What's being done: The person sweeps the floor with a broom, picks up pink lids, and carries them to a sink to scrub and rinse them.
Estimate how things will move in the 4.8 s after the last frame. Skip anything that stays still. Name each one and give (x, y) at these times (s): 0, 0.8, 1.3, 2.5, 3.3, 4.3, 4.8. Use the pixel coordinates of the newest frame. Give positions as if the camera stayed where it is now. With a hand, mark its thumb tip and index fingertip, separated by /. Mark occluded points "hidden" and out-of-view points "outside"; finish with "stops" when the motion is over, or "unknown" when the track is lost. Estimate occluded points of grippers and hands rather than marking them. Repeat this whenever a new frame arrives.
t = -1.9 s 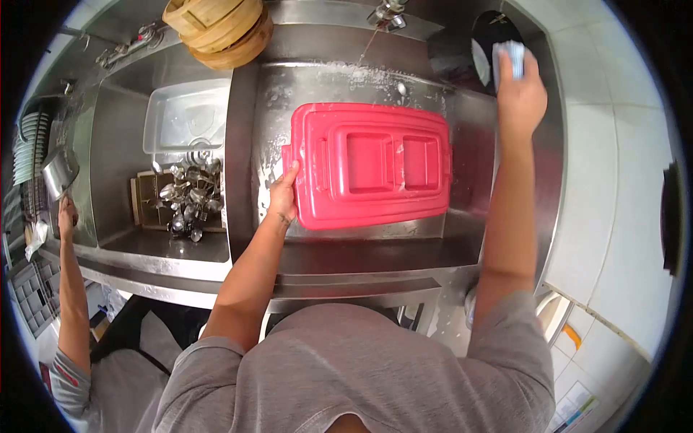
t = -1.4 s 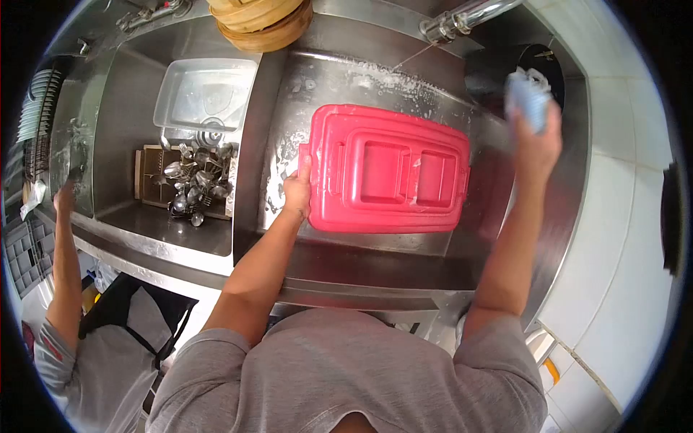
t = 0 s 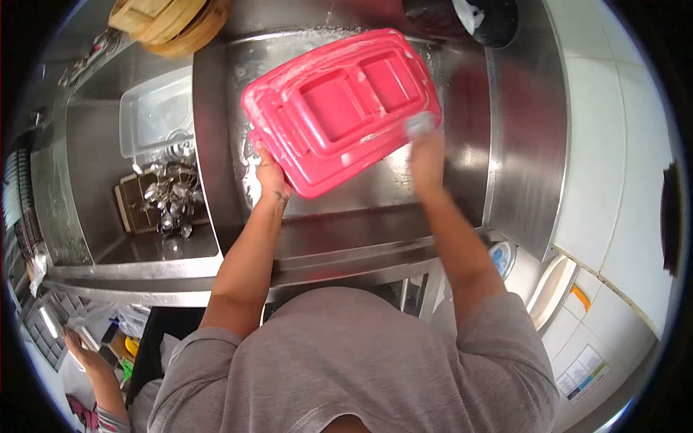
large pink plastic lid: (344, 108) (351, 115) (349, 121) (344, 150) (348, 153) (358, 152) (351, 150)
soapy blue sponge: (419, 126) (274, 138) (278, 152) (372, 159) (423, 144) (381, 203) (414, 182)
left hand: (258, 140)/(280, 133) (239, 142)/(273, 132) (246, 137)/(278, 131) (306, 160)/(303, 131) (355, 201)/(348, 159) (364, 198)/(370, 154) (363, 183)/(362, 154)
right hand: (405, 138)/(407, 135) (273, 155)/(269, 139) (292, 146)/(285, 135) (368, 136)/(374, 147) (422, 159)/(422, 149) (382, 195)/(383, 198) (420, 175)/(418, 173)

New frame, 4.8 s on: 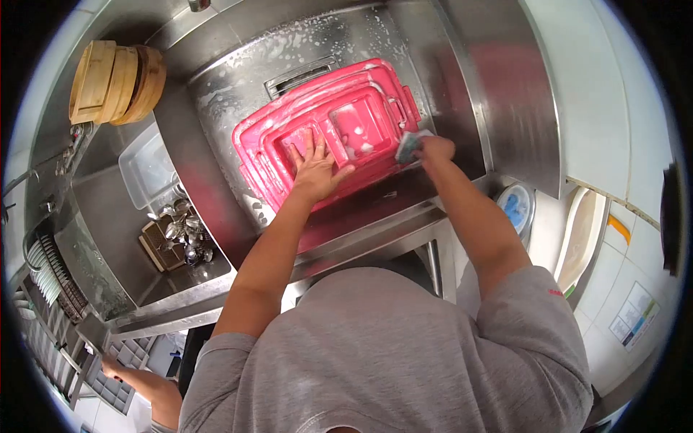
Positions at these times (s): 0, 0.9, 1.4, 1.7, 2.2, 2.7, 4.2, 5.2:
large pink plastic lid: (328, 137) (321, 136) (321, 135) (324, 139) (318, 132) (298, 120) (262, 91) (241, 106)
soapy blue sponge: (409, 147) (307, 81) (311, 74) (409, 90) outside hidden hidden hidden
left hand: (349, 166)/(341, 137) (340, 185)/(332, 159) (340, 179)/(336, 148) (342, 180)/(336, 166) (341, 174)/(329, 152) (316, 165)/(300, 135) (240, 84)/(252, 79) (212, 120)/(220, 117)
right hand: (413, 138)/(410, 137) (311, 83)/(308, 83) (316, 79)/(313, 74) (410, 91)/(408, 87) outside (283, 30)/(273, 20) (201, 37)/(196, 45) (227, 30)/(223, 18)

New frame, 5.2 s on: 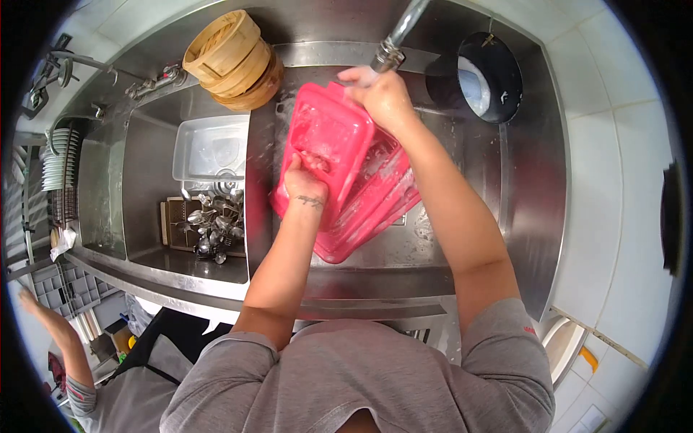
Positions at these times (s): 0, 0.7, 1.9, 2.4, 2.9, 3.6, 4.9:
large pink plastic lid: (323, 152) (343, 182) (343, 189) (322, 186) (338, 176) (344, 198) (380, 234)
left hand: (293, 149)/(303, 151) (336, 171)/(332, 169) (333, 179)/(334, 186) (298, 187)/(305, 192) (339, 116)/(331, 96) (418, 105)/(397, 89) (335, 182)/(327, 189)
right hand: (350, 89)/(349, 77) (356, 152)/(360, 149) (353, 145)/(360, 122) (364, 104)/(365, 110) (378, 80)/(368, 88) (427, 133)/(404, 132) (475, 75)/(476, 59)

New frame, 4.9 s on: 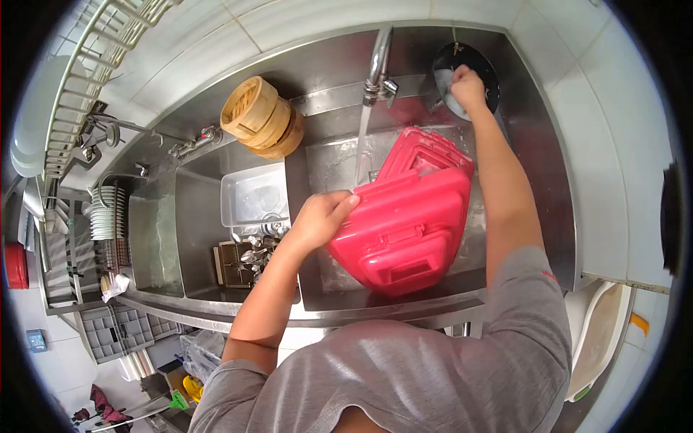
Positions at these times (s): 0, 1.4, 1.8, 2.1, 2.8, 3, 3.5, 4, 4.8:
large pink plastic lid: (398, 231) (474, 252) (470, 247) (469, 241) (420, 218) (397, 208) (402, 204) (365, 198) (367, 168)
soapy blue sponge: (446, 95) (464, 140) (451, 153) (411, 165) (477, 73) (457, 92) stops
left hand: (356, 196)/(353, 204) (445, 202)/(433, 205) (436, 195)/(423, 199) (429, 200)/(417, 204) (358, 169)/(356, 179) (343, 145)/(337, 153) (349, 140)/(345, 145) (295, 143)/(292, 157) (369, 133)/(356, 135)
right hand: (457, 85)/(454, 69) (497, 169)/(488, 154) (493, 173)/(488, 158) (452, 179)/(448, 168) (501, 81)/(497, 62) (400, 108)/(395, 98) (343, 117)/(344, 121) (363, 125)/(364, 126) (408, 141)/(403, 137)

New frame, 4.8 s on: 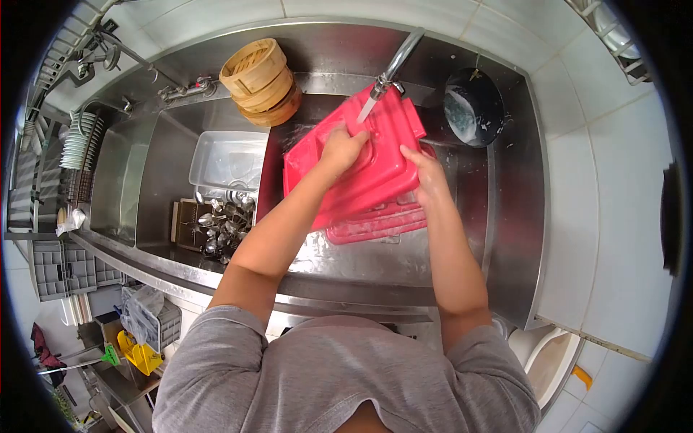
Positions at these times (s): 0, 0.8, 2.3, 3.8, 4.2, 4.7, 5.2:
large pink plastic lid: (353, 160) (386, 200) (378, 181) (252, 204) (240, 222) (183, 218) (98, 252)
small pink plastic lid: (379, 220) (379, 220) (379, 220) (379, 220) (386, 196) (358, 171) (336, 176)
left hand: (365, 127)/(351, 125) (374, 187)/(367, 184) (305, 160)/(290, 153) (167, 243)/(160, 240) (167, 259)/(156, 257) (106, 302)/(87, 301) (63, 342)/(54, 347)
right hand: (403, 145)/(398, 140) (414, 278)/(413, 262) (347, 110)/(340, 118) (350, 159)/(347, 168) (381, 189)/(390, 185) (366, 160)/(373, 152) (376, 160)/(381, 150)

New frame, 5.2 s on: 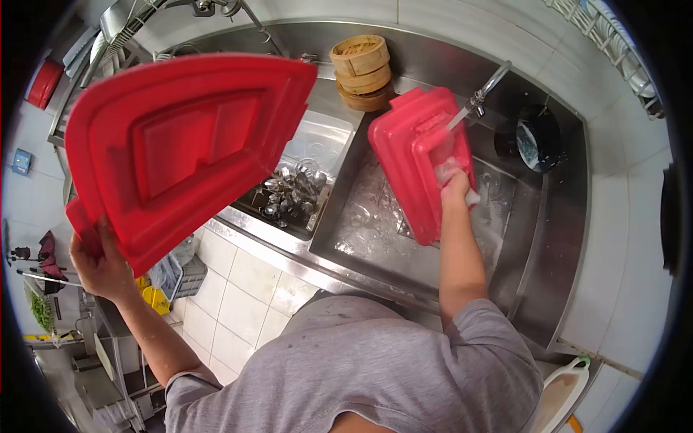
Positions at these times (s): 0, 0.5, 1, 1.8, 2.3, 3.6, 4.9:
large pink plastic lid: (189, 149) (217, 172) (209, 176) (214, 180) (231, 191) (269, 191) (272, 179)
small pink plastic lid: (422, 162) (438, 184) (433, 179) (391, 192) (421, 212) (425, 211) (460, 238)
left hand: (101, 217)/(85, 219) (161, 191)/(152, 187) (162, 190)/(154, 185) (167, 206)/(158, 201) (180, 230)/(169, 225) (216, 229)/(204, 226) (226, 204)/(218, 196)
right hand: (450, 165)/(455, 159) (461, 185)/(465, 186) (452, 196)/(455, 200) (421, 173)/(422, 166) (429, 188)/(427, 189) (438, 198)/(436, 195) (480, 249)/(476, 236)

